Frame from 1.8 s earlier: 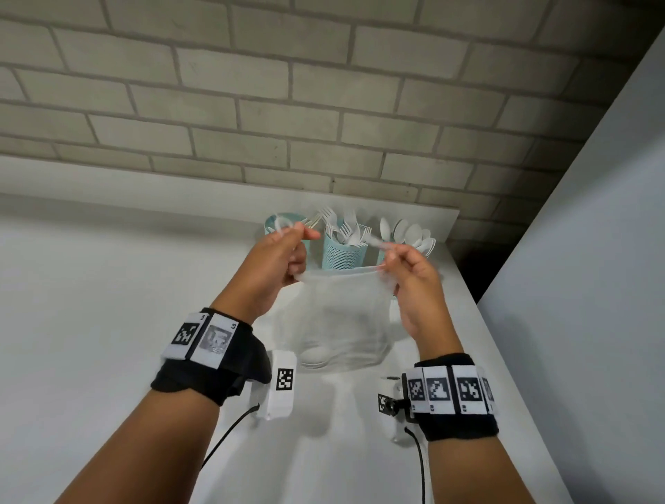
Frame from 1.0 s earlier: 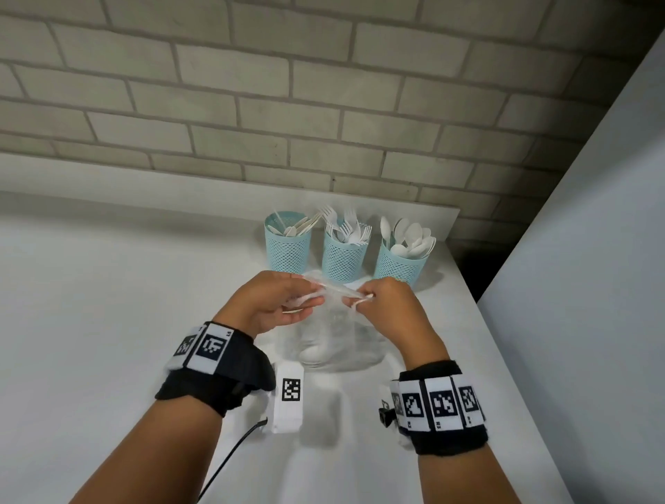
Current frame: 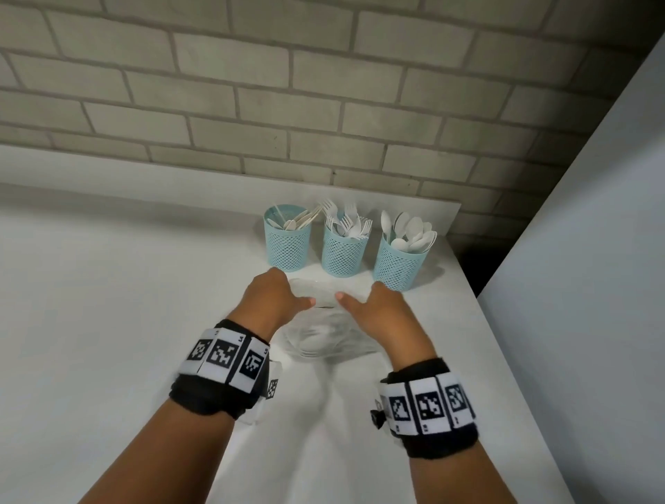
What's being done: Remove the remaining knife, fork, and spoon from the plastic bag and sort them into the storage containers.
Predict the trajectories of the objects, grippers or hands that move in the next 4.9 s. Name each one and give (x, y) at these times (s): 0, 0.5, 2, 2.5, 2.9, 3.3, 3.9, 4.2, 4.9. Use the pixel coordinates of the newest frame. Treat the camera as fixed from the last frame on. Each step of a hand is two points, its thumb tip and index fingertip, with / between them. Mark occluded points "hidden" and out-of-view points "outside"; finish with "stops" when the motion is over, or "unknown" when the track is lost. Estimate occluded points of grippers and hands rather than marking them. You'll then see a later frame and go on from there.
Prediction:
clear plastic bag: (326, 328) (332, 316) (335, 317) (330, 318) (328, 315) (330, 323) (317, 331) (311, 333) (323, 341)
left hand: (313, 296)/(283, 281) (288, 295)/(294, 286) (287, 306)/(293, 283) (297, 309)/(297, 286) (268, 316)/(281, 288) (292, 289)/(296, 283) (291, 309)/(295, 279) (288, 316)/(297, 283) (291, 309)/(293, 282)
right hand: (338, 291)/(370, 289) (373, 308)/(378, 297) (389, 280)/(408, 269) (367, 300)/(368, 298) (381, 304)/(377, 298) (392, 283)/(381, 276) (318, 342)/(318, 316) (320, 341)/(325, 307) (319, 336)/(317, 313)

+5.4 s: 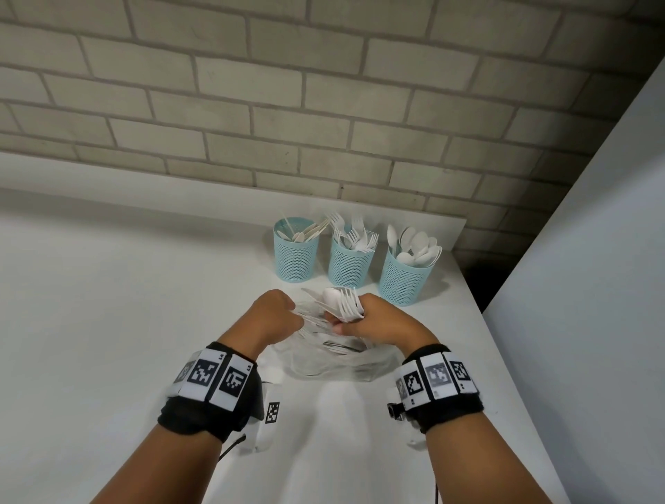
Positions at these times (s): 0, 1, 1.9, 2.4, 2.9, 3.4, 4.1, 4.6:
bunch of white plastic cutlery: (343, 307) (347, 281) (328, 284) (330, 286) (327, 287) (328, 293) (332, 297) (305, 271)
few white plastic forks: hidden hidden hidden hidden (354, 282) (381, 298) (376, 285) (384, 219)
left hand: (295, 320)/(291, 302) (358, 285)/(358, 306) (343, 281)/(350, 287) (335, 277)/(350, 291) (333, 281)/(345, 281) (334, 299)/(342, 285) (330, 300)/(342, 300) (309, 269)/(323, 272)
right hand: (331, 328)/(325, 313) (337, 251)/(313, 260) (336, 254)/(346, 255) (333, 260)/(341, 256) (361, 262)/(356, 244) (375, 238)/(369, 243) (369, 234)/(365, 242) (423, 187)/(417, 183)

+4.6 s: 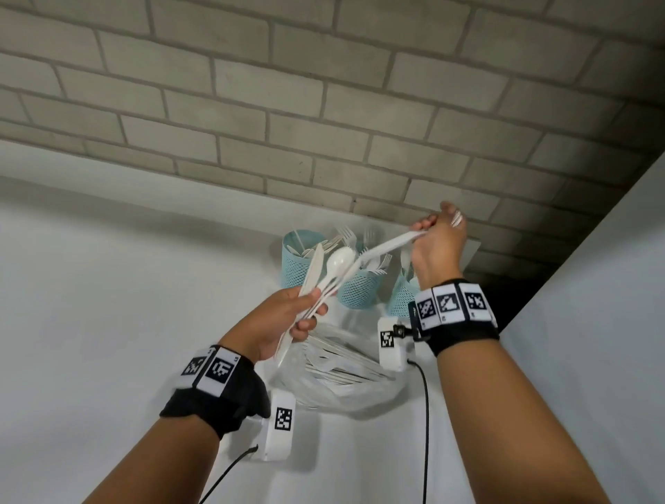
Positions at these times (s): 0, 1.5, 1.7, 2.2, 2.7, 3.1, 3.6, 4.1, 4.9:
bunch of white plastic cutlery: (315, 293) (323, 287) (328, 288) (332, 294) (332, 291) (337, 296) (343, 291) (343, 289) (295, 240)
few white plastic spoons: hidden (345, 263) (351, 265) (358, 273) (463, 238) (421, 264) (426, 269) (431, 273) (431, 273)
left hand: (319, 291)/(334, 295) (343, 268)/(349, 267) (345, 270)/(355, 270) (354, 280)/(359, 283) (346, 274)/(361, 288) (348, 277)/(357, 276) (346, 282)/(359, 275) (345, 289)/(355, 289) (293, 345)/(312, 330)
right hand: (444, 212)/(439, 207) (351, 229)/(342, 224) (352, 233)/(346, 241) (365, 241)/(360, 233) (504, 215)/(502, 201) (439, 254)/(429, 247) (415, 235)/(409, 220) (344, 256)/(345, 245) (305, 230)/(300, 234)

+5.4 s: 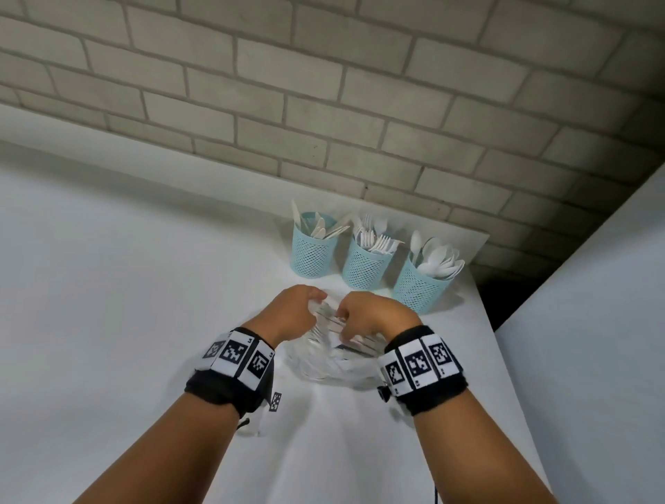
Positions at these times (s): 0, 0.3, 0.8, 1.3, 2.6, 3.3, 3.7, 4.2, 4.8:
bunch of white plastic knives and forks: hidden (330, 320) (327, 329) (335, 329) (368, 271) (359, 277) (341, 272) (296, 243) (291, 244)
few white plastic knives: hidden hidden hidden hidden hidden hidden (365, 267) (364, 204) (323, 226)
left hand: (306, 316)/(325, 293) (310, 311)/(327, 289) (316, 310)/(332, 291) (315, 314)/(333, 292) (354, 291)/(353, 278) (362, 291)/(371, 290) (348, 284)/(354, 277) (310, 259)/(313, 251) (290, 247)/(305, 246)
right hand: (344, 338)/(342, 325) (337, 343)/(336, 317) (337, 337)/(341, 323) (344, 352)/(350, 341) (360, 277)/(352, 271) (358, 262)/(346, 270) (364, 251)/(377, 233) (382, 177)/(392, 168) (335, 208)/(327, 210)

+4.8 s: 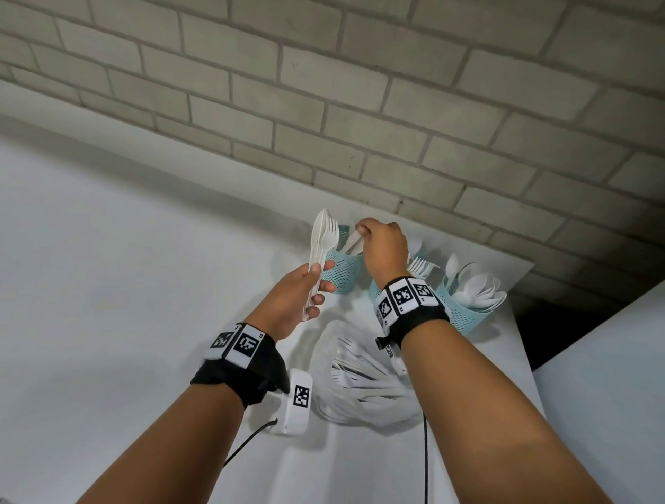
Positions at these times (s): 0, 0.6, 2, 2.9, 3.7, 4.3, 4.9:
clear plastic bag: (364, 378) (364, 378) (364, 378) (369, 384) (355, 387) (347, 383) (354, 383)
bunch of white plastic knives and forks: (319, 260) (337, 279) (330, 273) (410, 255) hidden hidden hidden
white plastic knife: hidden (331, 251) (353, 234) hidden hidden hidden hidden
left hand: (318, 262)/(333, 263) (341, 283)/(350, 276) (325, 277)/(339, 274) (352, 345)/(359, 338) (325, 342)/(344, 317) (333, 343)/(356, 316) (331, 333)/(353, 308)
right hand: (367, 224)/(359, 225) (348, 224)/(342, 220) (358, 217)/(352, 228) (436, 245)/(427, 226) (364, 378)/(357, 364) (349, 381)/(362, 354) (363, 367)/(377, 363)

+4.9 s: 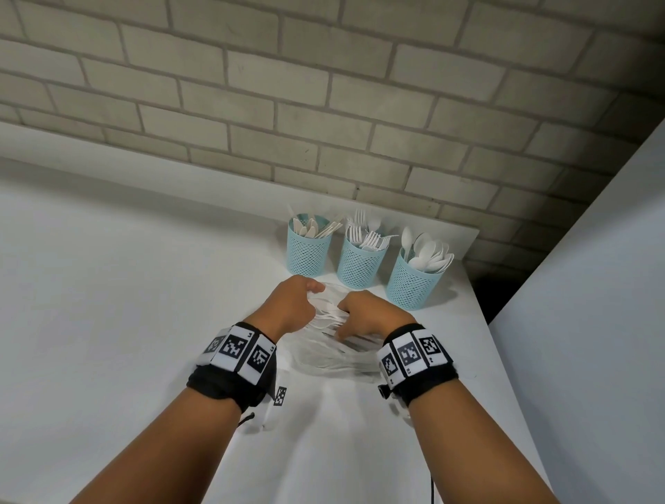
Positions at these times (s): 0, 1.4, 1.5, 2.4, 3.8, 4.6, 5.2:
clear plastic bag: (330, 350) (345, 346) stops
bunch of white plastic forks and knives: (328, 310) (350, 258) (351, 262) (330, 273) (322, 257) (329, 282) (329, 292)
few white plastic forks: hidden hidden hidden (368, 264) (367, 197) hidden hidden
left hand: (303, 307)/(321, 284) (358, 271)/(366, 275) (359, 270)/(366, 270) (347, 278)/(355, 274) (332, 259)/(342, 258) (345, 290)/(359, 266) (345, 302)/(361, 287)
right hand: (336, 334)/(348, 327) (345, 244)/(329, 257) (346, 247)/(324, 258) (362, 248)/(347, 252) (366, 192)/(371, 181) (328, 235)/(322, 232) (342, 260)/(325, 245)

